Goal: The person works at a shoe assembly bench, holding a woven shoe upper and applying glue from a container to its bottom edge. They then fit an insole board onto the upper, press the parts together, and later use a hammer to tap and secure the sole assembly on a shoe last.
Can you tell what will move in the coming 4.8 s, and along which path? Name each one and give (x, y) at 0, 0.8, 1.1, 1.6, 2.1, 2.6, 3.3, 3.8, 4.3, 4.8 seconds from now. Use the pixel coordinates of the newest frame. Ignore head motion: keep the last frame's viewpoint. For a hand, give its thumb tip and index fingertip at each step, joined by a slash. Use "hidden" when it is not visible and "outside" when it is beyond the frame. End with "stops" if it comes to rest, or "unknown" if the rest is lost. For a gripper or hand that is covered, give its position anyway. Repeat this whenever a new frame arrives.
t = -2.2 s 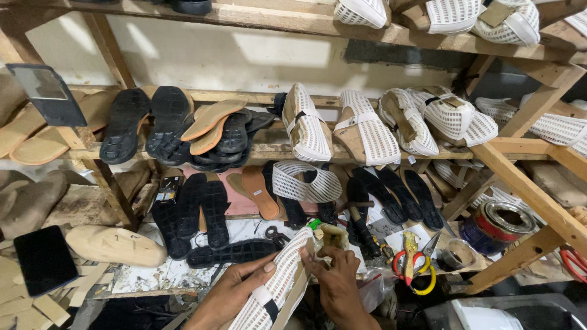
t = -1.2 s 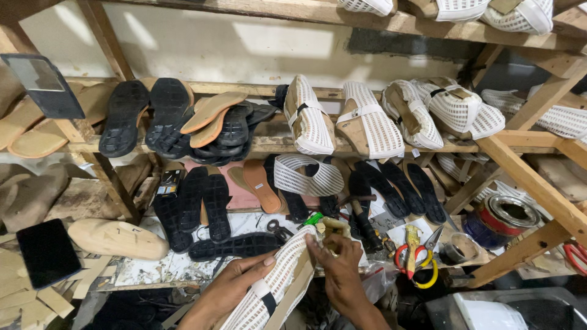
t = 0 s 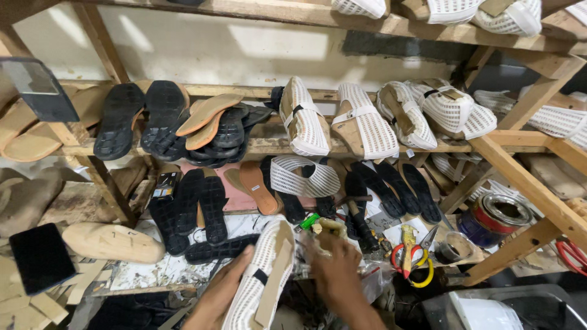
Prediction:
white woven shoe upper on a last: (263, 278) (274, 277) (274, 278) (272, 277) (267, 271) (273, 265) (269, 266) (271, 282) (271, 278) (265, 263)
left hand: (250, 250)/(268, 258) (264, 258)/(271, 249) (267, 259)/(273, 249) (266, 259)/(273, 246) (253, 253)/(260, 246) (266, 248)/(264, 234) (264, 249)/(261, 234) (264, 262)/(276, 259) (260, 252)/(274, 253) (249, 250)/(257, 240)
right hand: (316, 265)/(304, 245) (313, 283)/(288, 265) (316, 272)/(291, 257) (307, 284)/(281, 276) (322, 245)/(327, 233) (300, 295)/(288, 269) (292, 291)/(280, 282) (320, 272)/(299, 266) (297, 292)/(276, 276) (319, 241)/(327, 223)

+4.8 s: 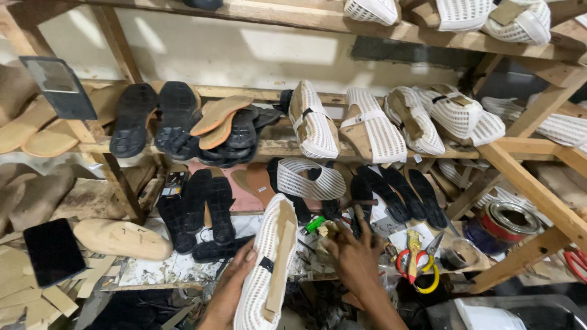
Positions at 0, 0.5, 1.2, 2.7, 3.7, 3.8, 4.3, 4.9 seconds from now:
white woven shoe upper on a last: (270, 264) (282, 255) (278, 256) (253, 245) (271, 265) stops
left hand: (254, 250)/(263, 241) (275, 245)/(271, 226) (270, 243)/(268, 224) (242, 262)/(256, 247) (264, 292)/(263, 251) (268, 290)/(264, 250) (276, 289)/(272, 251) (275, 284)/(273, 252)
right hand: (323, 243)/(332, 226) (308, 308)/(293, 271) (293, 300)/(278, 290) (289, 259)/(322, 216) (292, 299)/(280, 269) (294, 290)/(290, 269) (304, 293)/(292, 272) (303, 278)/(295, 275)

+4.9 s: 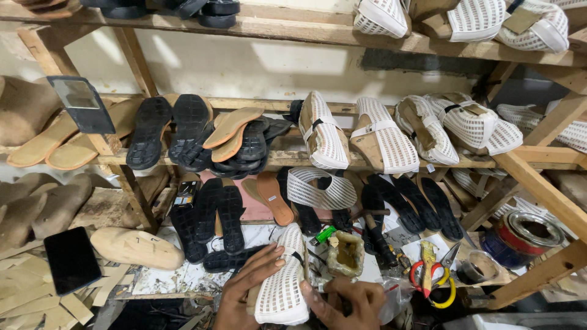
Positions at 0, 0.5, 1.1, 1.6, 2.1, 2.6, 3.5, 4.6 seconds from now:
white woven shoe upper on a last: (283, 279) (279, 276) (273, 274) (281, 279) (288, 287) (289, 288) (278, 292) (291, 280)
left hand: (285, 296)/(283, 263) (277, 289)/(273, 260) (241, 244)/(259, 240) (265, 253)/(279, 247) (278, 260)/(283, 253) (280, 259)/(288, 253) (275, 280)/(283, 260) (275, 264)/(285, 247)
right hand: (313, 290)/(305, 287) (307, 300)/(302, 294) (335, 256)/(342, 248) (342, 256)/(342, 254) (324, 292)/(311, 253) (331, 282)/(310, 254) (318, 295)/(293, 283) (330, 285)/(322, 245)

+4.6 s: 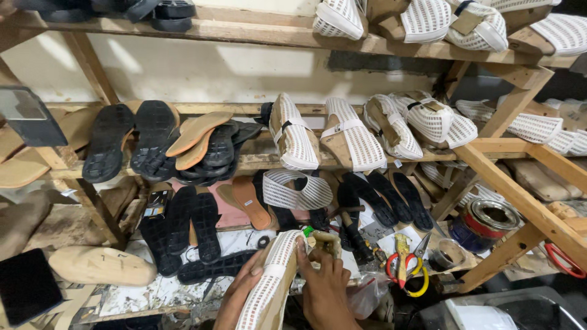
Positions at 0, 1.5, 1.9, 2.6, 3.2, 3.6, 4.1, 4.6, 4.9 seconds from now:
white woven shoe upper on a last: (271, 284) (268, 286) (265, 287) (258, 277) (269, 277) (270, 278) (272, 285) (265, 258) (267, 257)
left hand: (254, 270)/(265, 252) (251, 265)/(260, 250) (252, 263)/(276, 252) (237, 263)/(244, 253) (252, 261)/(256, 248) (252, 257)/(257, 247) (256, 260)/(262, 252) (247, 235)/(273, 230) (254, 232)/(272, 231)
right hand: (312, 286)/(301, 246) (286, 304)/(268, 292) (294, 303)/(270, 288) (327, 253)/(330, 253) (299, 298)/(279, 280) (280, 319)/(267, 302) (289, 314)/(272, 298) (310, 261)/(315, 244) (325, 250)/(328, 247)

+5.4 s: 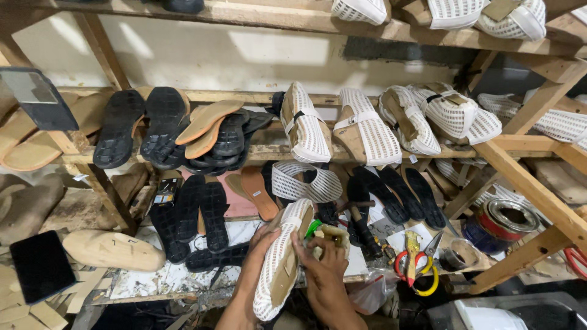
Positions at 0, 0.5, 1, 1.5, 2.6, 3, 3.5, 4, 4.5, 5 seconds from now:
white woven shoe upper on a last: (282, 259) (281, 262) (279, 264) (275, 259) (239, 249) (266, 258) (280, 264) (276, 262) (278, 264) (274, 261)
left hand: (274, 234)/(279, 224) (272, 233)/(272, 227) (277, 232)/(283, 228) (264, 229)/(288, 231) (240, 263)/(223, 237) (272, 275)/(250, 236) (268, 276)/(272, 246) (264, 276)/(268, 243) (269, 277)/(271, 244) (269, 279)/(262, 236)
right hand: (310, 270)/(292, 243) (311, 270)/(288, 250) (302, 285)/(283, 261) (272, 312)/(270, 291) (319, 256)/(326, 235) (322, 251)/(310, 248) (309, 294)/(293, 252) (299, 286)/(286, 267) (293, 279)/(284, 262) (315, 277)/(301, 268)

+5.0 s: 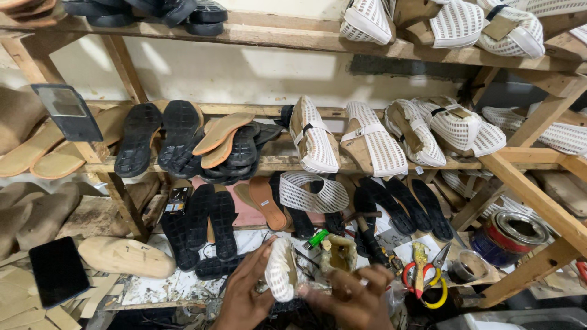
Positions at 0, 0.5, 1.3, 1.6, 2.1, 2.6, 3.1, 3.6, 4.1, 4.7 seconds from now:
white woven shoe upper on a last: (282, 270) (283, 265) (290, 263) (291, 265) (287, 266) (285, 273) (280, 276) (276, 280) (284, 286) (282, 290)
left hand: (276, 288)/(270, 245) (279, 287)/(273, 243) (279, 289)/(279, 240) (289, 291)/(281, 239) (301, 295)/(277, 238) (297, 302)/(278, 243) (273, 270)/(267, 242) (260, 267)/(277, 258) (275, 275)/(286, 260) (271, 274)/(286, 264)
right hand: (323, 286)/(309, 277) (339, 257)/(340, 253) (312, 282)/(302, 266) (315, 279)/(302, 254) (324, 273)/(304, 259) (326, 273)/(307, 247) (328, 266)/(313, 240) (333, 253)/(326, 256) (326, 273)/(306, 235) (332, 269)/(306, 248)

